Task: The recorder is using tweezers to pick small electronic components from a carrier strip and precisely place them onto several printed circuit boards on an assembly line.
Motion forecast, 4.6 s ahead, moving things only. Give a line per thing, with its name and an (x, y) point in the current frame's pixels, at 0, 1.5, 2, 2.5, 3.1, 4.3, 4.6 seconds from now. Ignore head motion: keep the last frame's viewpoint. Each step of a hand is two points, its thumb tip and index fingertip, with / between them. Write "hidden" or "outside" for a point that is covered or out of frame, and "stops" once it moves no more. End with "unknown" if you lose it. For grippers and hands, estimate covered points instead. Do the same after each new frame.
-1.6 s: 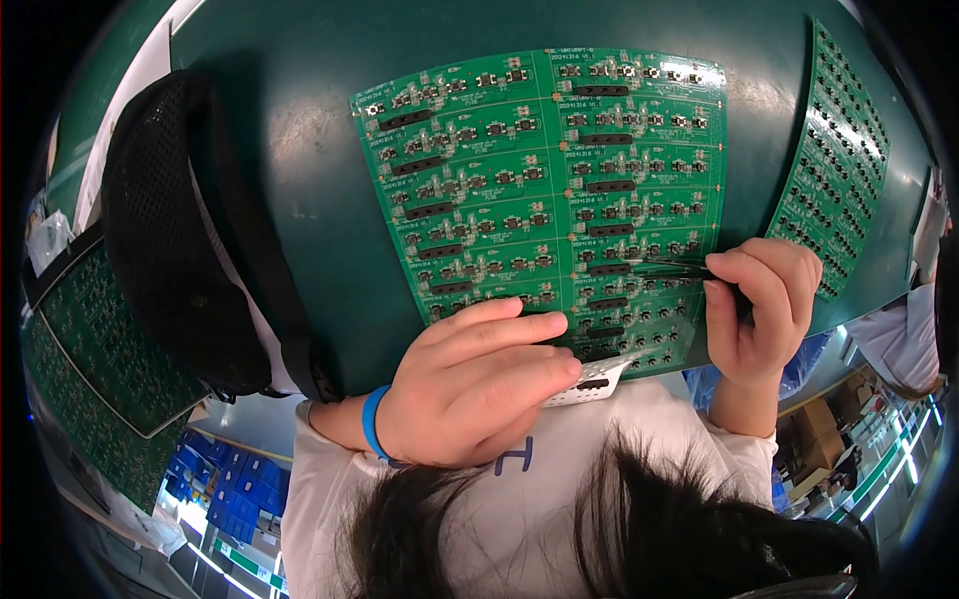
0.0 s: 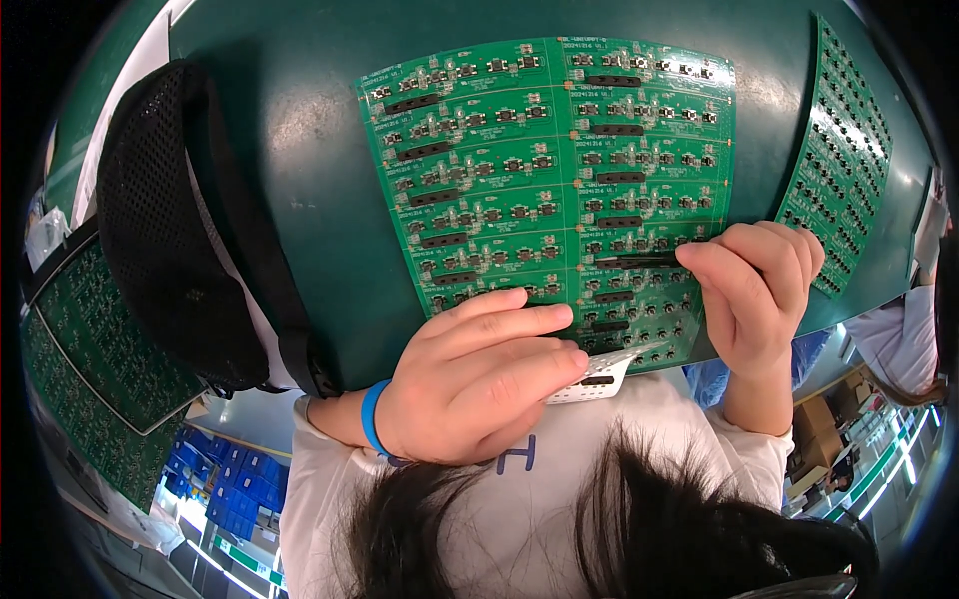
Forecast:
green circuit board with black strips: (566, 201) (566, 201) (546, 181) (546, 203) stops

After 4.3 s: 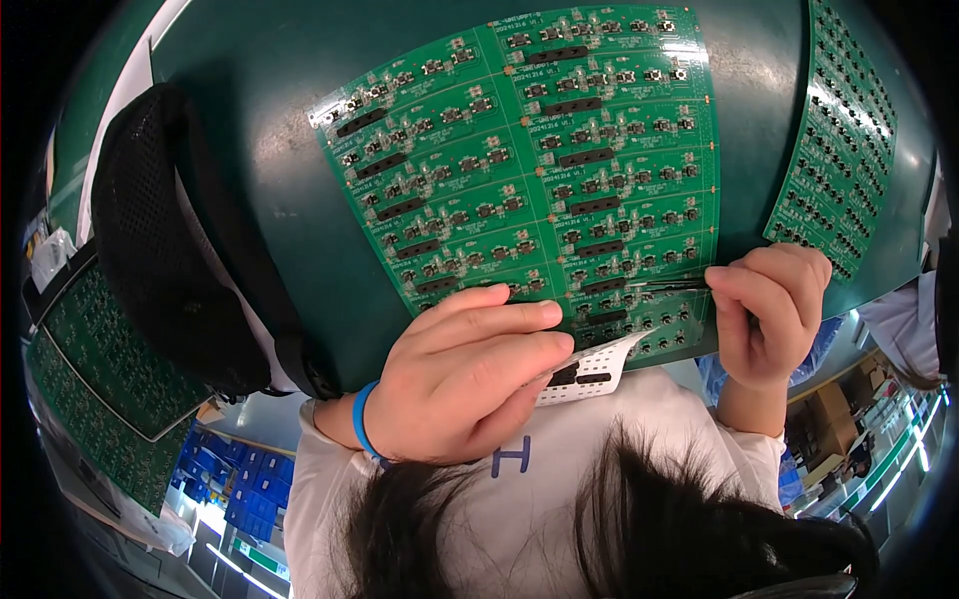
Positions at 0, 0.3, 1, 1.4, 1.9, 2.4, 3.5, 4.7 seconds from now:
left hand: (534, 366)/(568, 343) (533, 370)/(562, 339) (533, 360)/(559, 326) (530, 363)/(562, 340) (553, 382)/(583, 360) (546, 373)/(586, 364) (542, 375)/(584, 364) (549, 389)/(583, 359)
right hand: (711, 290)/(712, 271) (711, 281)/(716, 265) (704, 268)/(708, 260) (702, 267)/(709, 260) (699, 269)/(705, 264) (696, 279)/(703, 273) (708, 288)/(711, 271) (700, 292)/(701, 272)

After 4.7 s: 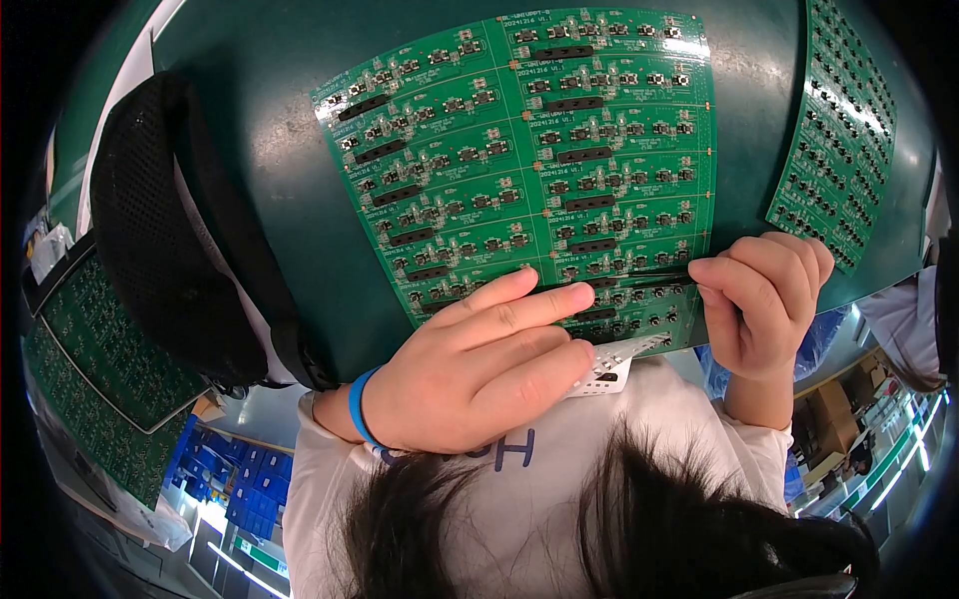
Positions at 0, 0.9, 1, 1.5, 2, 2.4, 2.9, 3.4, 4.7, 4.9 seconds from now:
black tweezers: (662, 276) (676, 328) (646, 296) (666, 251) (693, 310) (699, 213) (741, 196) (817, 240) (564, 314) (600, 348)
white carrier sheet with black strips: (608, 368) (569, 310) (550, 289) (520, 293) (533, 274) (577, 432) (546, 470) (246, 327) (493, 374) (450, 365)
small black adhesive strip: hidden (605, 327) (600, 311) (587, 269) (619, 315) (643, 205) (690, 180) (795, 202) (498, 314) (437, 329)
left hand: (552, 381)/(587, 351) (524, 321)/(516, 259) (501, 312)/(471, 233) (468, 309)/(415, 218) (491, 276)/(447, 180) (526, 428)/(528, 424) (474, 463)/(458, 468) (200, 366)/(160, 325) (478, 357)/(451, 306) (427, 347)/(389, 299)
right hand: (702, 285)/(703, 264) (721, 301)/(734, 293) (691, 288)/(697, 283) (707, 242)/(709, 237) (738, 287)/(737, 292) (727, 221)/(733, 209) (764, 216)/(771, 205) (817, 267)/(825, 254) (631, 319)/(612, 325) (652, 348)/(637, 369)

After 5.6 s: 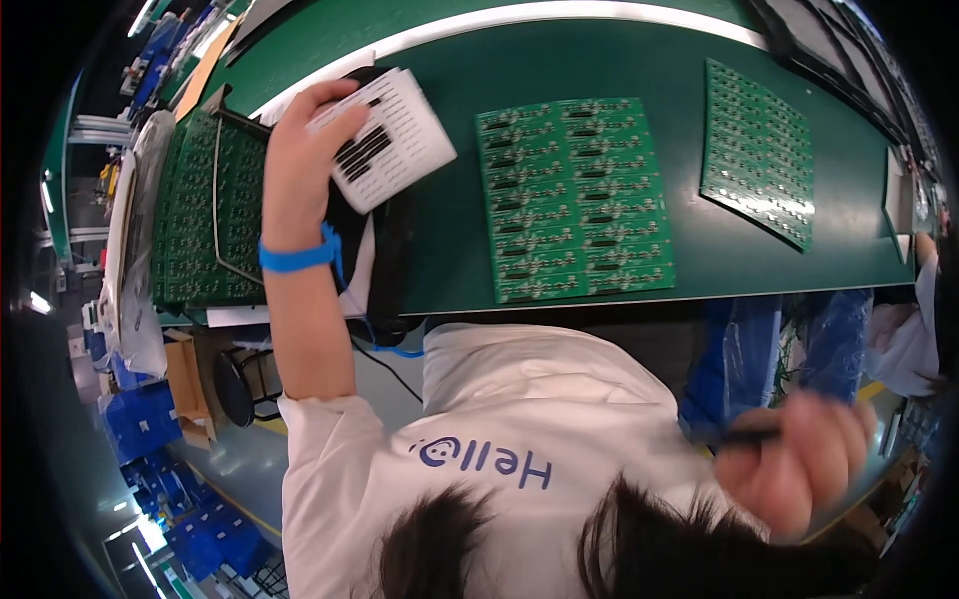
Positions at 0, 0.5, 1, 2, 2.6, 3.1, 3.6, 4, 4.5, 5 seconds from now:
black tweezers: (737, 436) (646, 241) (798, 278) hidden hidden (703, 61) (740, 135) (632, 256) (640, 265) (671, 265)
white carrier sheet with black strips: (382, 141) (481, 274) (455, 307) (432, 273) (467, 230) (607, 228) (531, 276) (571, 287) (598, 298) (546, 250)
green circuit board with black strips: (574, 199) (560, 192) (672, 193) (867, 77) (856, 55) (858, 59) (858, 59) (858, 59) hidden hidden
green circuit board: (758, 153) (758, 153) (758, 153) (758, 153) (758, 153) (670, 156) (654, 170) (650, 179) stops
small black adhesive strip: (370, 103) (465, 234) hidden hidden hidden hidden (517, 233) (578, 250) (606, 273) (633, 270)
left hand: (360, 111)/(356, 90) (451, 239)/(451, 220) (438, 261)/(445, 236) (412, 249)/(409, 242) (444, 187)/(444, 185) (591, 186)/(590, 173) (506, 239)/(495, 207) (558, 255)/(555, 209) (582, 268)/(588, 225) (508, 235)/(503, 205)
right hand: (740, 458)/(782, 477) (637, 241)/(664, 224) (748, 262)/(756, 231) unknown

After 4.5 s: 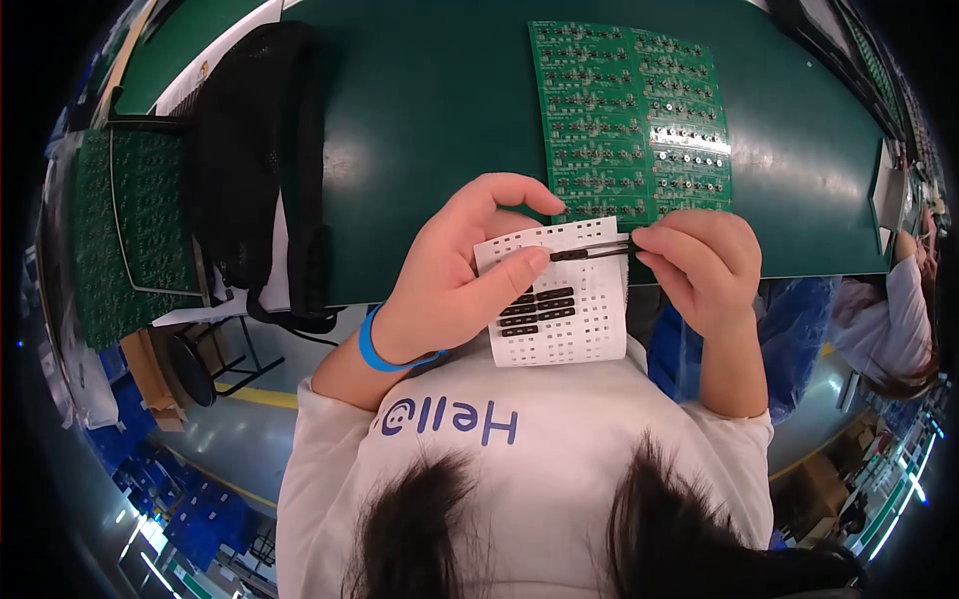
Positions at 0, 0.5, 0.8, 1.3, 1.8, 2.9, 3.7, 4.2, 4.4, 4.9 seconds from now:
black tweezers: (608, 249) (644, 248) (636, 248) (696, 119) (601, 85) (609, 96) stops
white carrier sheet with black strips: (557, 294) (497, 229) (452, 251) (538, 207) (598, 194) stops
small black adhesive strip: (568, 255) (600, 247) (593, 243) (656, 87) (560, 69) stops
left hand: (540, 257)/(550, 203) (450, 211)/(445, 173) (411, 240)/(398, 210) (511, 174)/(511, 156) (562, 172)/(566, 165) (562, 194)/(572, 176) stops
right hand: (639, 253)/(643, 236) (666, 256)/(675, 239) (665, 254)/(669, 241) (707, 137)/(708, 123) (634, 94)/(630, 75) (644, 106)/(638, 78) (645, 112)/(639, 81) (647, 113)/(640, 82) unknown

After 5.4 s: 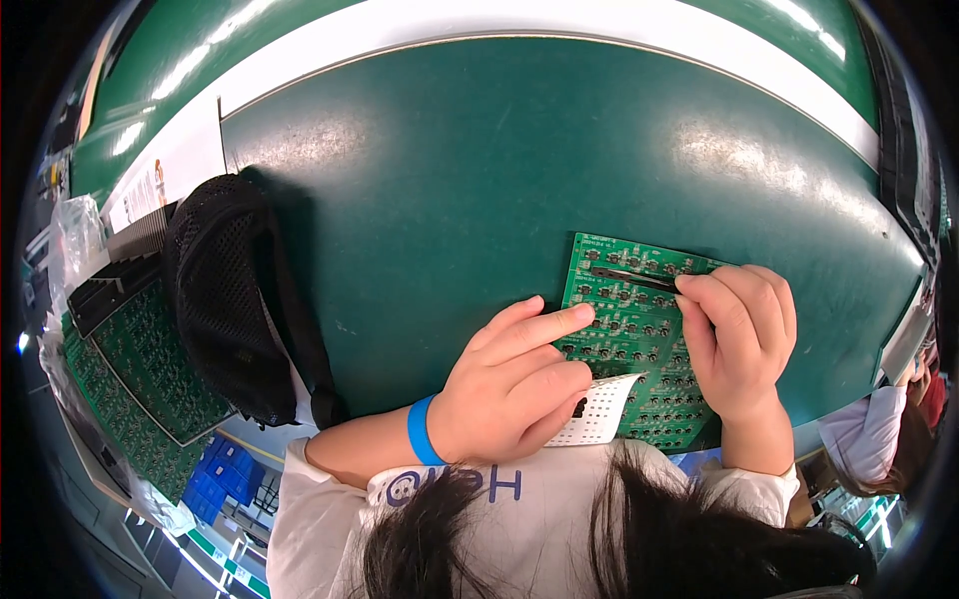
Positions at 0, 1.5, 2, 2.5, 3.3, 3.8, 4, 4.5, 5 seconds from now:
black tweezers: (650, 280) (640, 379) (643, 398) (714, 386) (724, 291) stops
white carrier sheet with black strips: (595, 410) (586, 409) (601, 433) (624, 395) (648, 410) stops
small black adhesive strip: (605, 273) (577, 265) stops
small black adhesive strip: hidden (572, 412) (595, 403) (683, 380) (689, 281) stops
left hand: (571, 385)/(579, 386) (552, 383)/(555, 356) (584, 398)/(591, 368) (616, 358)/(620, 339) (623, 381)/(643, 375) (613, 379)/(636, 382) (614, 382)/(634, 382) unknown
right hand: (683, 297)/(690, 280) (683, 384)/(693, 374) (683, 402)/(691, 398) (735, 384)/(741, 390) (748, 303)/(759, 293) (745, 306)/(758, 294) unknown

